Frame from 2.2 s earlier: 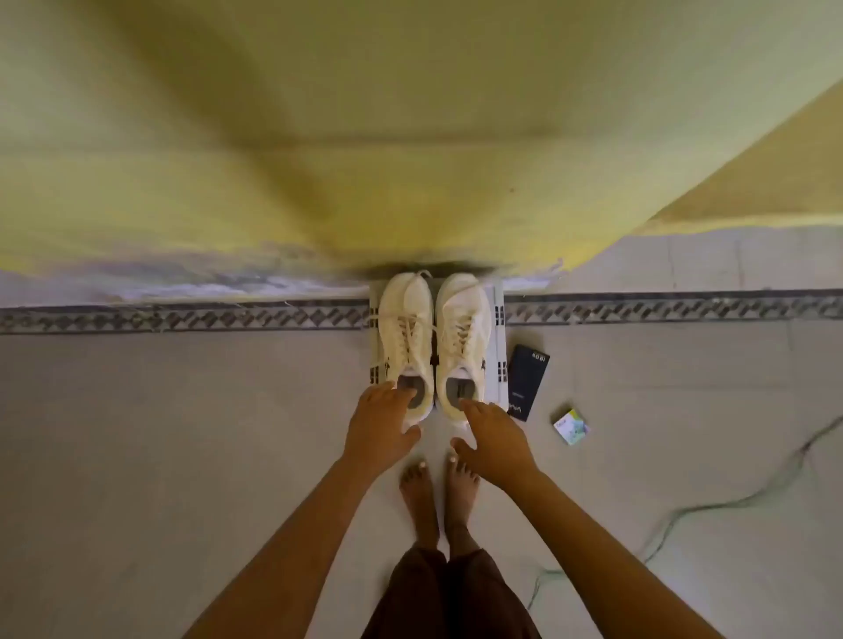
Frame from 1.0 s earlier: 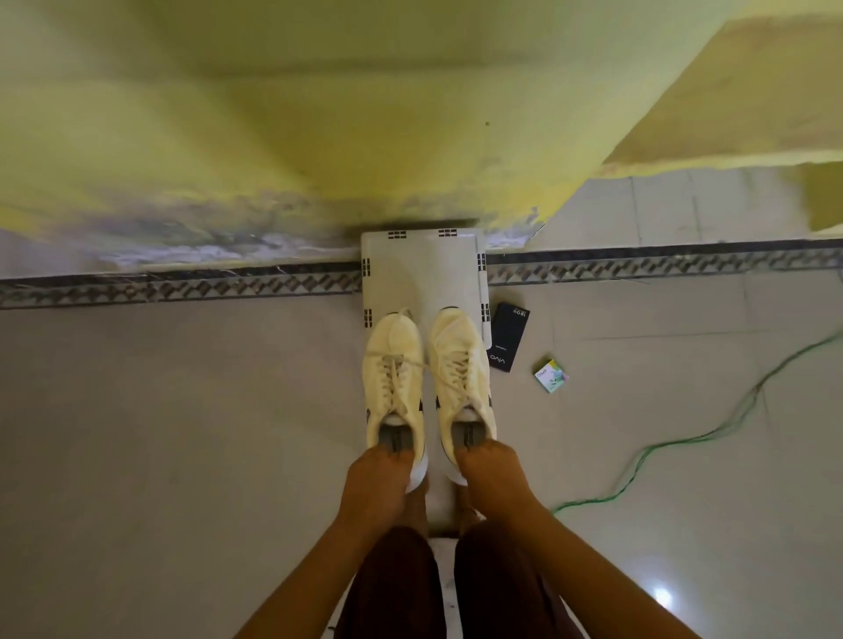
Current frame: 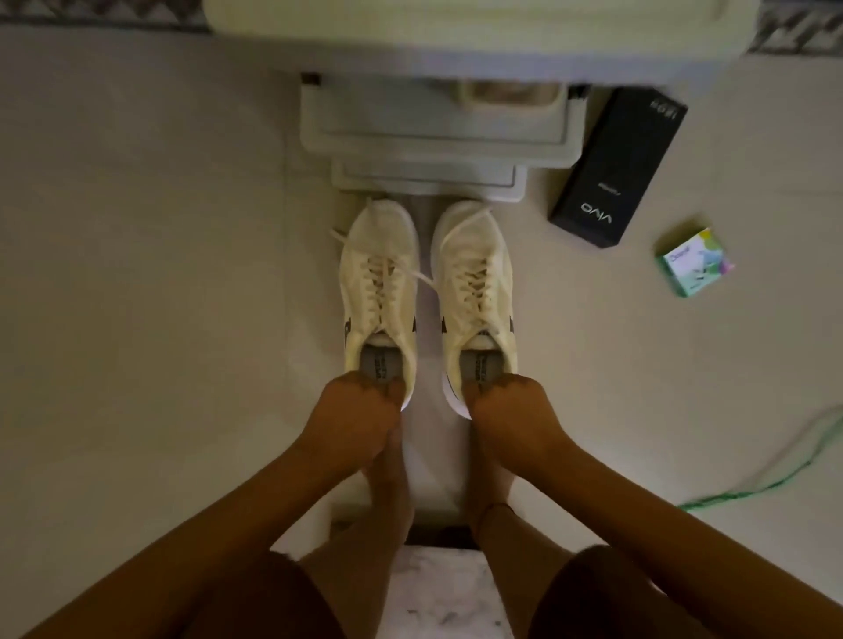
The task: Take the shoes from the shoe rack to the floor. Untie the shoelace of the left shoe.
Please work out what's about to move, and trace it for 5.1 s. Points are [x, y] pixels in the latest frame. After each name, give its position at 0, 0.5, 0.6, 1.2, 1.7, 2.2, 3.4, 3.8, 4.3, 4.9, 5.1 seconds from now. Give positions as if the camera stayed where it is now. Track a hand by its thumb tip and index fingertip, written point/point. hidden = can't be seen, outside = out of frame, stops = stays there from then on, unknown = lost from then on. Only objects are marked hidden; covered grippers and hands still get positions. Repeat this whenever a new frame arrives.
white sneaker: [381, 300] [386, 307] [387, 313] [385, 342] [383, 349] [383, 331] [385, 334] [384, 338] [381, 334] stops
white sneaker: [474, 302] [468, 299] [466, 302] [467, 319] stops
white shoelace: [379, 283] [384, 291] [383, 298] [382, 320] [380, 320] [381, 310] [384, 309] [384, 301] [393, 330] [382, 305] [383, 314]
left hand: [385, 419]/[386, 395] [344, 439]/[367, 404] [349, 437]/[370, 403] [383, 408]/[391, 377] [366, 359]/[373, 321] [373, 346]/[372, 305] [374, 342]/[379, 314] [390, 351]/[392, 322] [393, 316]/[405, 317] [391, 345]/[376, 334] [385, 342]/[385, 344]
right hand: [488, 401]/[473, 381] [462, 394]/[459, 376] [456, 391]/[455, 373] [459, 408]/[461, 380] [408, 377]/[405, 343] [384, 344]/[395, 313] [399, 345]/[388, 304] [386, 349]/[394, 296] [386, 344]/[399, 295] stops

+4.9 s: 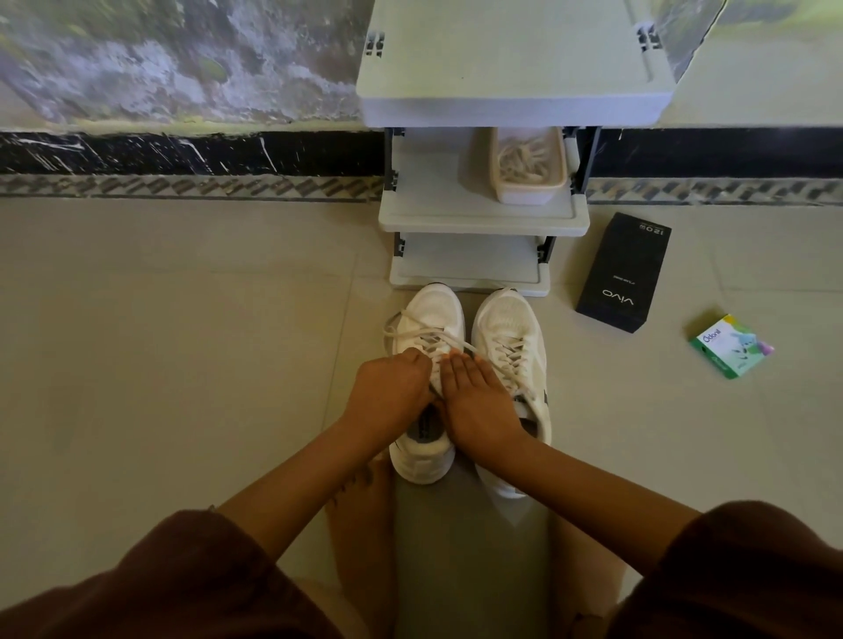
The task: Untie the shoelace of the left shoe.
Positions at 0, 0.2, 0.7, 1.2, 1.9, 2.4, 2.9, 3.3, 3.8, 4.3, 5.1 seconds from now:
white shoelace: [429, 343] [430, 345] [428, 348] [428, 352] [434, 364] [441, 360] [449, 368] [443, 359] stops
left hand: [435, 388]/[421, 377] [430, 379]/[430, 382] [434, 387]/[434, 385] [437, 393]/[438, 385] [423, 388]/[430, 378] [437, 381]/[438, 371] [442, 391]/[442, 392] [420, 392]/[431, 378] [428, 392]/[433, 376] [449, 381]/[448, 374] [420, 397]/[427, 378]

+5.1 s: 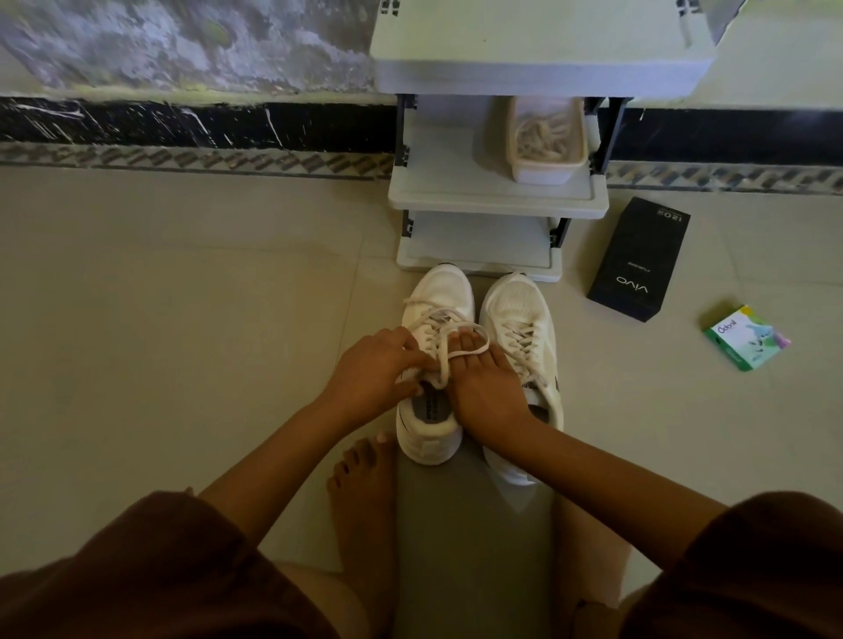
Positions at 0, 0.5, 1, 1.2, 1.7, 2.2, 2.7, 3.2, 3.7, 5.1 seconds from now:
white shoelace: [448, 337] [447, 340] [447, 341] [448, 339] [450, 338] [434, 323] [431, 327] [445, 330] [437, 335] [434, 334]
left hand: [427, 381]/[435, 362] [426, 368]/[423, 346] [417, 375]/[419, 357] [425, 382]/[427, 368] [445, 319]/[447, 319] [428, 383]/[426, 345] [436, 382]/[421, 358] [445, 386]/[440, 351] [439, 387]/[434, 354] [440, 388]/[426, 359]
right hand: [440, 373]/[451, 325] [442, 371]/[453, 325] [443, 376]/[456, 325] [443, 374]/[457, 323] [442, 370]/[451, 327] [432, 375]/[436, 344] [421, 348]/[429, 351] [429, 343]/[430, 349] [450, 382]/[450, 367] [440, 366]/[444, 358]

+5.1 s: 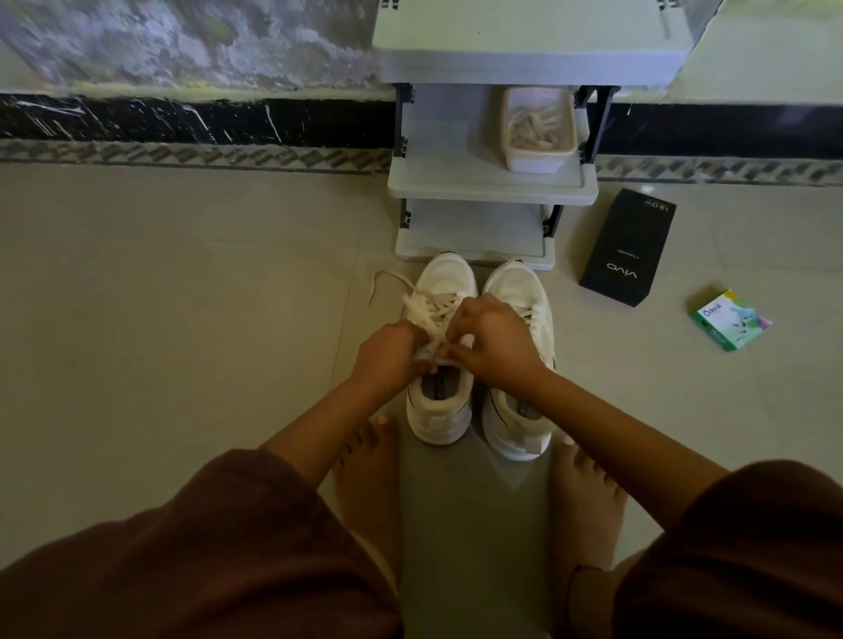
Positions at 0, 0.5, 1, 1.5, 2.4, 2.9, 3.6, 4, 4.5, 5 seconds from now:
left hand: [440, 368]/[425, 342] [427, 366]/[412, 344] [435, 363]/[436, 333] [440, 367]/[430, 339] [441, 367]/[431, 341] [441, 366]/[430, 341] [442, 366]/[426, 343] [441, 363]/[423, 337] [413, 356]/[415, 352] [433, 347]/[434, 337]
right hand: [440, 345]/[443, 338] [449, 376]/[452, 340] [440, 353]/[429, 341] [438, 324]/[445, 323] [452, 358]/[476, 344] [464, 346]/[465, 340] [431, 337]/[438, 338] [447, 355]/[449, 289] [458, 348]/[458, 299] [445, 364]/[453, 311]

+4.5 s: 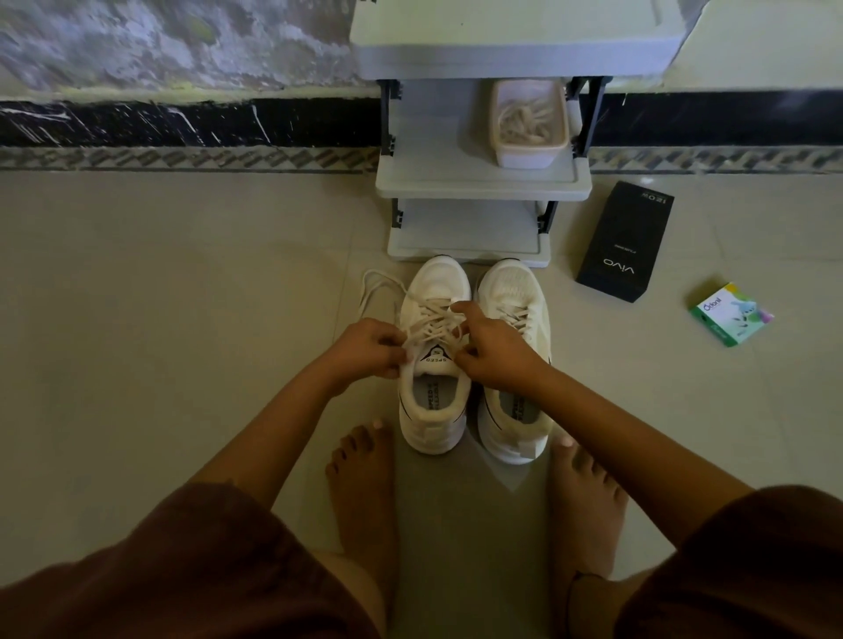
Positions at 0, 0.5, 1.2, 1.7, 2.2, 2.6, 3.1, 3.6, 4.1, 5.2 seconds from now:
white shoelace: [429, 323] [432, 316] [437, 318] [442, 324] [447, 335] [448, 336] [449, 328] [460, 331] [464, 340] [455, 340]
left hand: [405, 360]/[408, 355] [426, 351]/[426, 339] [439, 335]/[436, 337] [437, 335]/[436, 330] [433, 337]/[435, 330] [434, 353]/[440, 328] [446, 332]/[457, 318] [447, 329]/[454, 331] [441, 346]/[445, 344] [426, 354]/[411, 315]
right hand: [451, 351]/[450, 300] [438, 367]/[446, 313] [439, 362]/[452, 316] stops

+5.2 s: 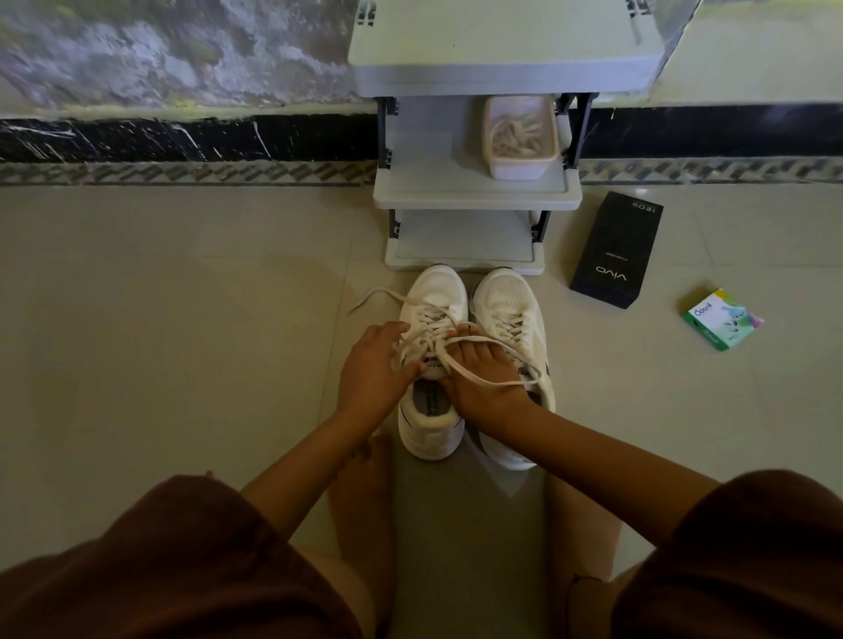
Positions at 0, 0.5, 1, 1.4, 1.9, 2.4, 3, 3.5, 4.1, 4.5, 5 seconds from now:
white shoelace: [452, 345] [451, 348] [444, 348] [443, 349] [435, 309] [432, 325] [417, 318] [428, 323] [428, 326] [426, 323] [421, 325]
left hand: [424, 360]/[408, 322] [442, 357]/[450, 347] [423, 358]/[421, 343] [436, 364]/[435, 348] [392, 256]/[394, 244] [427, 368]/[429, 330] [431, 373]/[422, 343] [429, 371]/[421, 343] [430, 373]/[418, 357] stops
right hand: [437, 369]/[449, 326] [436, 373]/[448, 327] [431, 375]/[452, 326] [430, 378]/[450, 327] [438, 367]/[447, 328] [444, 320]/[455, 273] [415, 338]/[425, 337] [427, 371]/[432, 339] [431, 368]/[430, 344] [417, 339]/[415, 345] [414, 347]/[421, 344]

